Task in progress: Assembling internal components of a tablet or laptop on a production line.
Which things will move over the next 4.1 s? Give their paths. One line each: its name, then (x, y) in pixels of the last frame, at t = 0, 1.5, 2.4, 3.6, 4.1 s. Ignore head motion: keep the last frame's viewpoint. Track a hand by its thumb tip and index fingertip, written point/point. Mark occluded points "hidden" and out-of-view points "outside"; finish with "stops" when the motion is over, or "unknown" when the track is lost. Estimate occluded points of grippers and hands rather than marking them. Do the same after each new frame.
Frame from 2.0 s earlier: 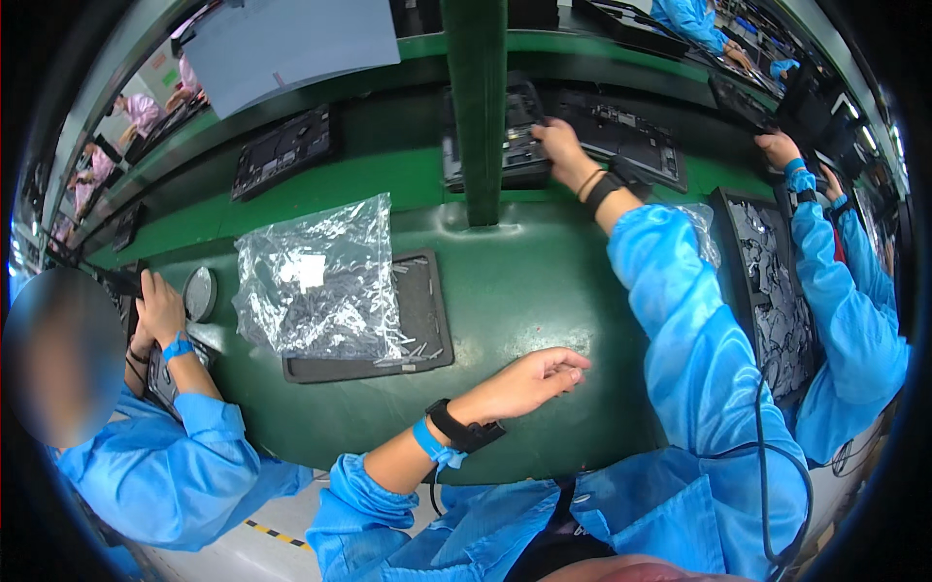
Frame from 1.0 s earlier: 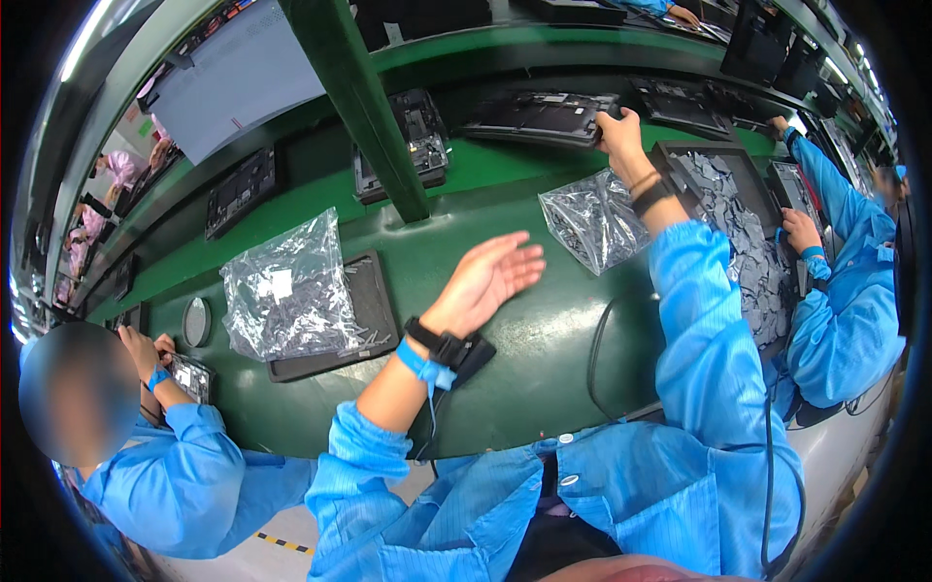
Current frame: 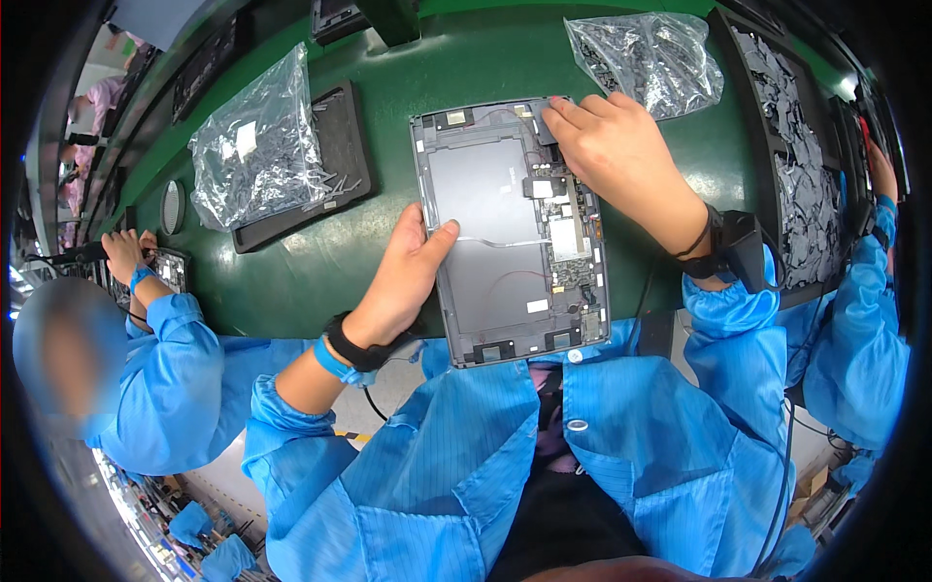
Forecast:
small gray cover plate: (546, 125) (550, 213) stops
thin gray plastic button strip: hidden (329, 176) (511, 144) stops
left hand: (453, 215)/(454, 203) (327, 184)/(324, 175) (501, 158)/(501, 147) stops
right hand: (577, 143)/(554, 112) (608, 46)/(605, 35) (574, 108)/(573, 95) stops

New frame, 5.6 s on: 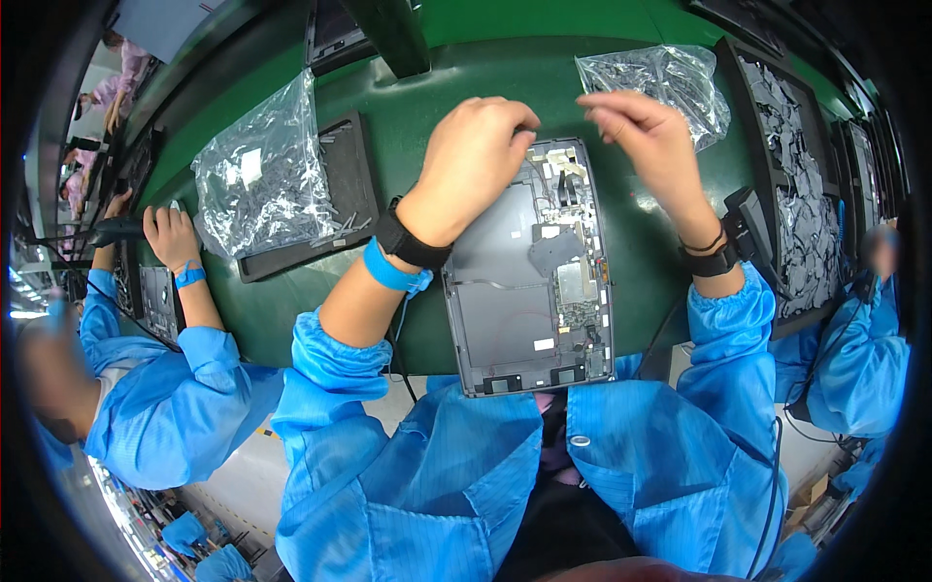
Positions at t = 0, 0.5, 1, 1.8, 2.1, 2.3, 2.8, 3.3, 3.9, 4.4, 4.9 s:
small gray cover plate: (555, 253) (555, 253) (555, 253) (555, 253) (556, 242) (556, 234) (557, 217) (558, 201) (566, 148) (574, 154) (525, 75)
thin gray plastic button strip: (530, 131) (556, 144) (556, 142) hidden hidden hidden hidden hidden hidden hidden hidden
left hand: (525, 133)/(526, 117) (541, 144)/(539, 140) (540, 148)/(534, 142) (538, 156)/(529, 155) (532, 222)/(534, 183) (533, 250)/(535, 205) (555, 221)/(551, 200) (566, 178)/(568, 167) (540, 142)/(541, 135) (544, 144)/(548, 136) (437, 256)/(423, 225)
right hand: (598, 116)/(586, 101) (570, 148)/(578, 141) (569, 145)/(571, 141) (568, 154)/(571, 149) (545, 148)/(547, 139) (545, 140)/(550, 132) (576, 141)/(567, 123) (603, 232)/(585, 218) (585, 190)/(573, 166) (602, 203)/(569, 171) (626, 264)/(636, 211)

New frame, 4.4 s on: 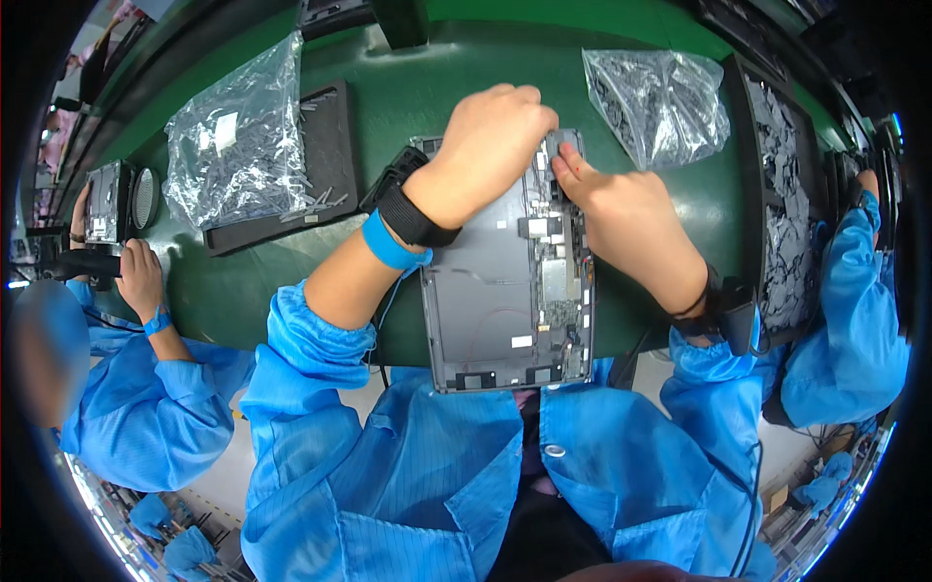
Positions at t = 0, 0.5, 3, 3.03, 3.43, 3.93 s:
open tablet chassis with circuit board: hidden hidden outside outside (541, 95) (509, 142)
small gray cover plate: (564, 144) (521, 60) (521, 60) (521, 60) hidden hidden
left hand: (536, 130)/(540, 122) (415, 237)/(402, 203) outside outside (415, 200)/(397, 152) (455, 272)/(408, 209)
right hand: (591, 196)/(560, 160) (611, 260)/(626, 208) outside outside (647, 156)/(652, 114) (574, 237)/(600, 167)

